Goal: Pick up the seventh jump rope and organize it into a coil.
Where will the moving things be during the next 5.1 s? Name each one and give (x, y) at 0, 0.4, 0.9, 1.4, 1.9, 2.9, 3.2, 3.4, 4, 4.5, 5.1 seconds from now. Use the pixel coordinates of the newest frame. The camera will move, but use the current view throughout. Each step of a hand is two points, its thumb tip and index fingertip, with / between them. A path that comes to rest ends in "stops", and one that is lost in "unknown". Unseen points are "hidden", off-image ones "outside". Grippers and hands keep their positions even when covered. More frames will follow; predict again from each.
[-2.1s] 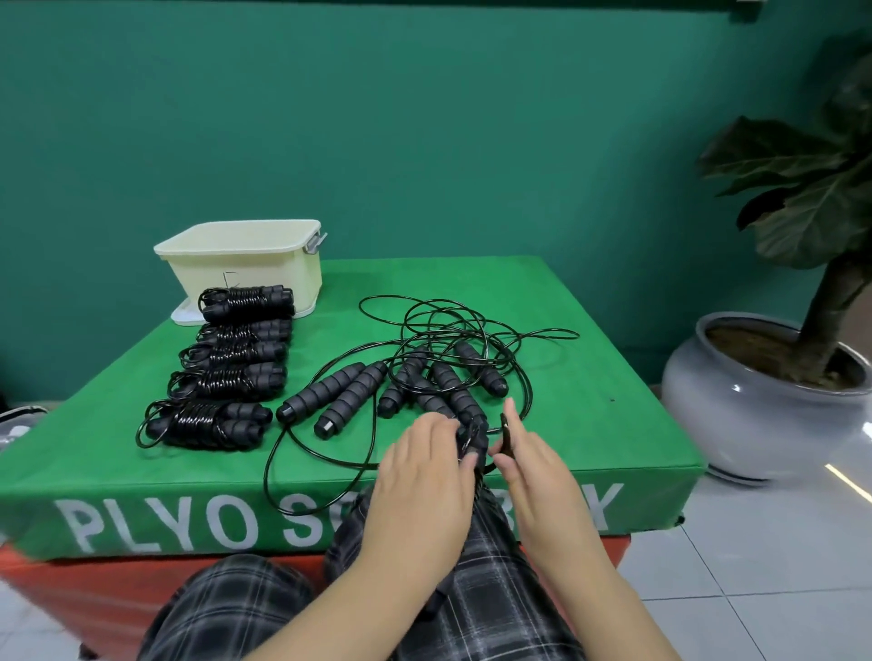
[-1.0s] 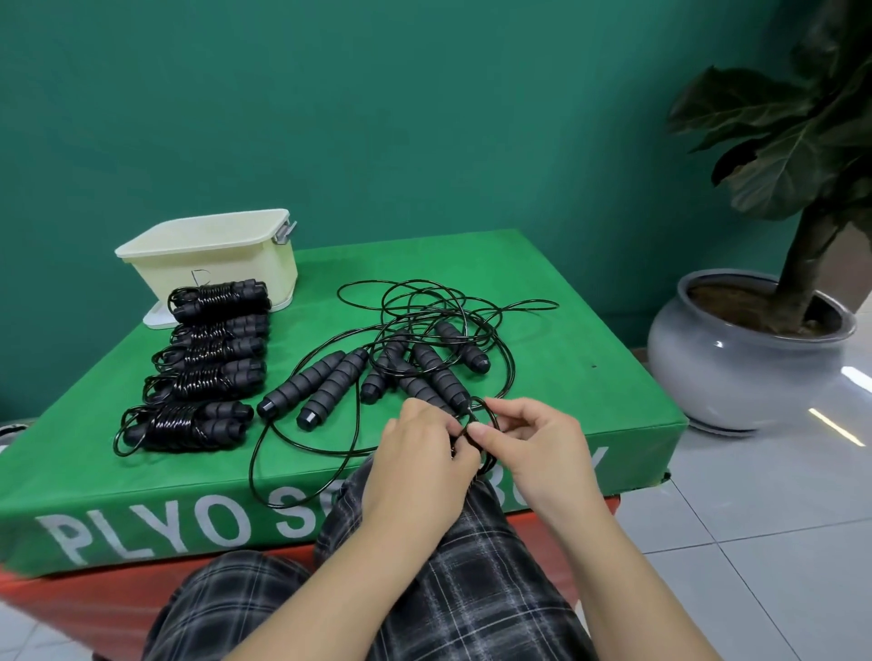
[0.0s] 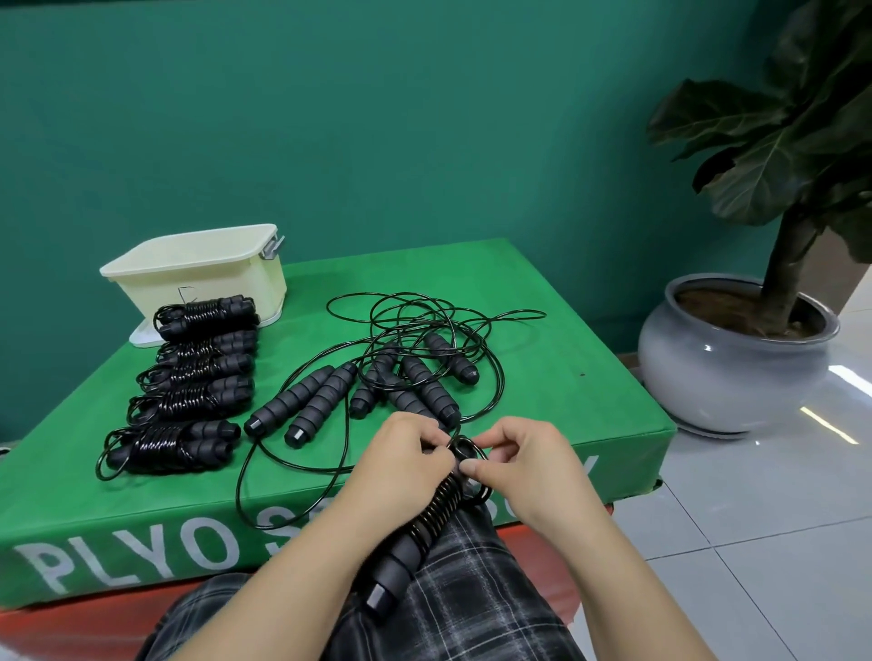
black jump rope with foam handles: (426, 525) (434, 525) (471, 482) (462, 487) (466, 488) (405, 521) (409, 503) (410, 462) (398, 438) (397, 435) (369, 447)
left hand: (441, 437)/(451, 437) (450, 441)/(447, 440) (448, 439)/(447, 425) (441, 432)/(441, 424) (442, 441)/(439, 425) (392, 429)/(411, 404) (389, 415)/(399, 413) (366, 401)/(375, 396) (357, 404)/(377, 387) (364, 400)/(370, 397) (343, 427)/(331, 406)
right hand: (457, 461)/(473, 450) (461, 455)/(477, 444) (457, 460)/(466, 458) (454, 455)/(456, 435) (446, 450)/(451, 434) (427, 451)/(414, 430) (425, 426)/(420, 409) (434, 388)/(413, 381) (373, 446)/(407, 389) (397, 438)/(406, 395) (343, 470)/(379, 396)

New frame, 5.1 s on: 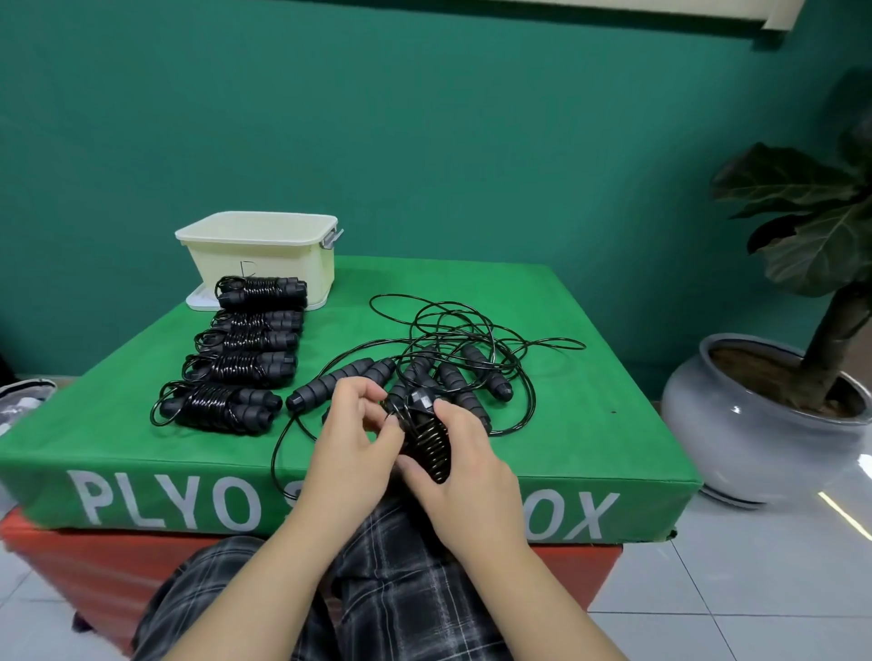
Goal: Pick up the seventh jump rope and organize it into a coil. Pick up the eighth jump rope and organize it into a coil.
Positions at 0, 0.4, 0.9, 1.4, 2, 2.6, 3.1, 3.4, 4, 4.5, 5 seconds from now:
black jump rope with foam handles: (424, 439) (417, 425) (410, 420) (341, 376) (269, 307) (256, 312) stops
black jump rope with foam handles: (338, 383) (338, 383) (338, 383) (338, 383) (338, 383) (338, 383) (352, 372) (356, 374) (350, 346) (341, 342) (355, 336)
left hand: (393, 417)/(390, 395) (399, 422)/(394, 417) (385, 416)/(373, 405) (326, 365)/(322, 355) (227, 296)/(224, 305) (272, 317)/(255, 327) (376, 368)/(361, 358) (379, 389)/(370, 351) (372, 382)/(357, 333) (365, 377)/(343, 324) (375, 384)/(354, 318)
right hand: (390, 457)/(428, 394) (397, 434)/(429, 388) (383, 432)/(434, 408) (319, 400)/(357, 358) (357, 371)/(373, 337) (363, 372)/(371, 337) (388, 378)/(388, 358) (416, 381)/(408, 368) (440, 334)/(435, 330) (506, 308)/(504, 303) (529, 233)/(524, 243)

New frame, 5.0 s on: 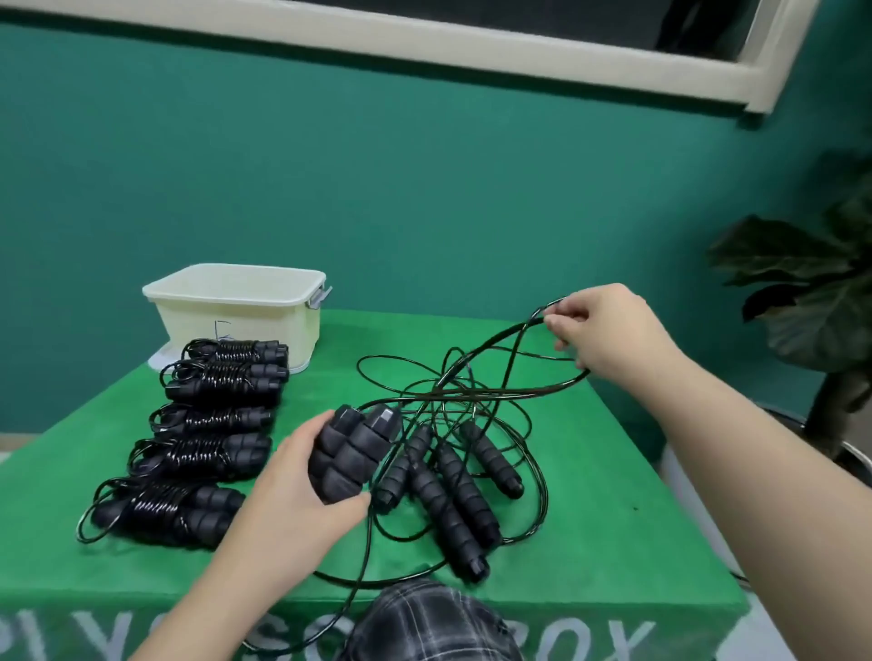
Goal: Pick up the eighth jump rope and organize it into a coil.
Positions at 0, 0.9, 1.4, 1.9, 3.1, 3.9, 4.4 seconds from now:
black jump rope with foam handles: (347, 457) (251, 474) (241, 489) (333, 543) (423, 588) (452, 579) (416, 562)
left hand: (367, 500)/(344, 411) (317, 503)/(281, 415) (298, 506)/(254, 428) (389, 543)/(309, 467) (438, 594)/(417, 524) (481, 520)/(474, 481) (396, 513)/(402, 467)
right hand: (549, 315)/(543, 327) (549, 263)/(537, 280) (493, 385)/(485, 367) (387, 525)/(390, 486) (445, 583)/(422, 504) (378, 614)/(431, 530) (440, 609)/(438, 547)

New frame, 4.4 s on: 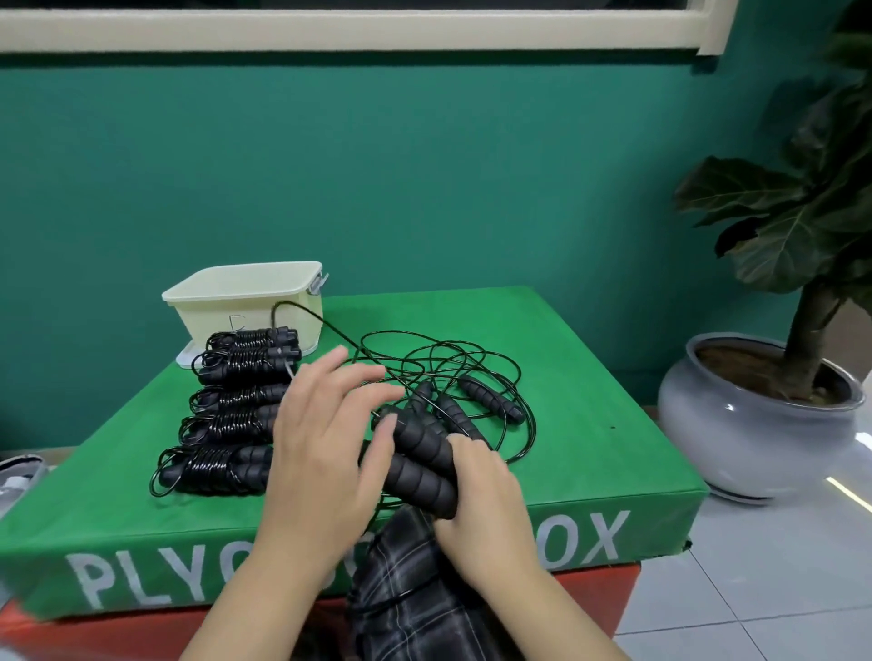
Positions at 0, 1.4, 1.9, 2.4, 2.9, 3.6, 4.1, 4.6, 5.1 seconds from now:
black jump rope with foam handles: (416, 463) (523, 505) (550, 468) (576, 470) (565, 463) (473, 502) (395, 502) (360, 402) (376, 433)
left hand: (389, 414)/(392, 385) (496, 504)/(456, 507) (439, 484)/(432, 490) (477, 514)/(512, 468) (476, 523)/(484, 502) (359, 432)/(393, 429) (388, 427)/(406, 441) (382, 446)/(387, 474) (370, 483)/(372, 507)
right hand: (441, 503)/(434, 457) (577, 525)/(542, 461) (539, 511)/(547, 480) (548, 468)/(526, 471) (509, 503)/(510, 488) (469, 538)/(462, 494) (444, 547)/(443, 484) (382, 437)/(413, 404) (369, 494)/(396, 469)

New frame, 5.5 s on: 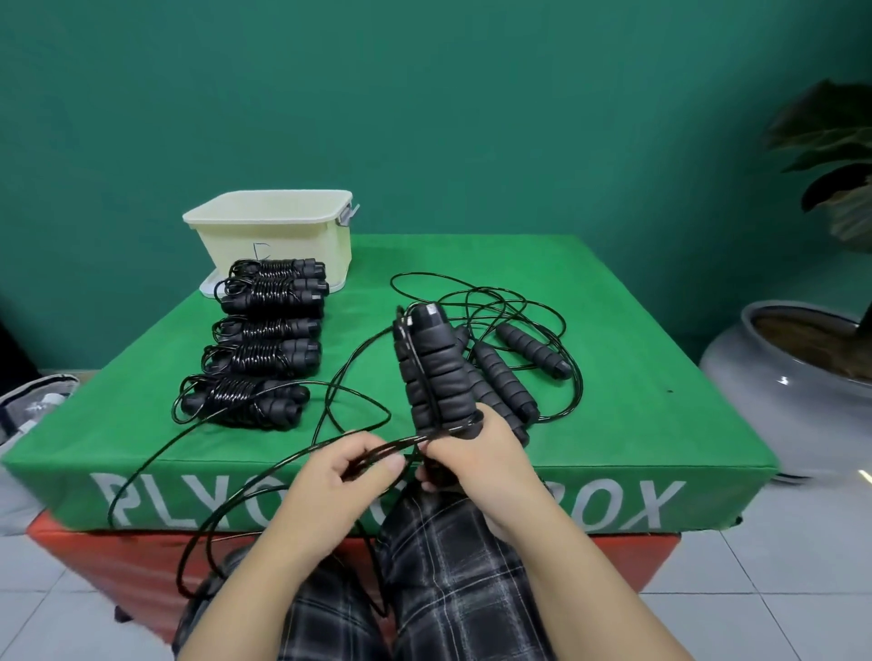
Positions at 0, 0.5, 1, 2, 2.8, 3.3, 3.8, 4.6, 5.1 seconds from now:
black jump rope with foam handles: (437, 384) (444, 381) (436, 376) (417, 400) (415, 385) (416, 384) (401, 380) (415, 384) (398, 393)
left hand: (403, 457)/(405, 470) (419, 431)/(431, 416) (446, 446)/(458, 434) (406, 439)/(426, 464) (392, 425)/(418, 412) (403, 397)/(412, 402) (403, 404)/(369, 459) (400, 412)/(396, 422) (401, 407)/(381, 476)
right hand: (415, 442)/(429, 428) (420, 435)/(433, 423) (427, 427)/(446, 412) (429, 393)/(429, 417) (415, 418)/(444, 394) (454, 400)/(424, 419) (414, 423)/(430, 367) (430, 411)/(450, 371) (443, 412)/(425, 375)

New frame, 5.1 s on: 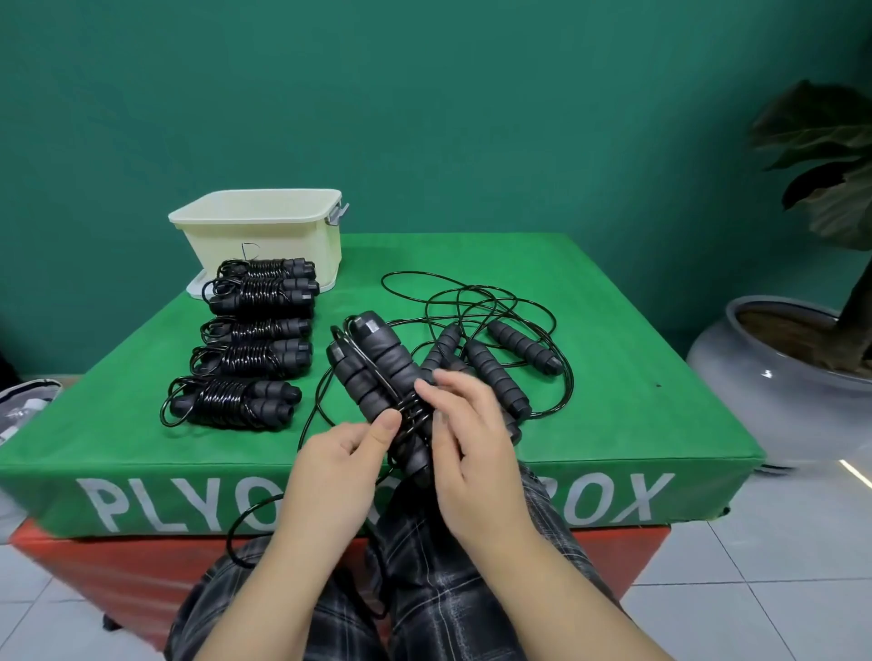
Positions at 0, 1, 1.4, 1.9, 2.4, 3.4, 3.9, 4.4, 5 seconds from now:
black jump rope with foam handles: (391, 391) (410, 389) (376, 399) (408, 397) (402, 399) (389, 404) (402, 408) (405, 399) (389, 407)
left hand: (394, 405)/(375, 474) (407, 404)/(378, 436) (388, 405)/(339, 463) (389, 431)/(411, 446) (382, 431)/(377, 451) (386, 415)/(366, 483) (395, 443)/(399, 464) (372, 436)/(370, 445) (383, 419)/(366, 481)
right hand: (436, 409)/(418, 372) (419, 419)/(427, 381) (408, 417)/(405, 386) (397, 436)/(436, 369) (401, 433)/(420, 376) (376, 455)/(419, 371) (385, 453)/(423, 399) (393, 438)/(419, 382) (431, 415)/(408, 392)

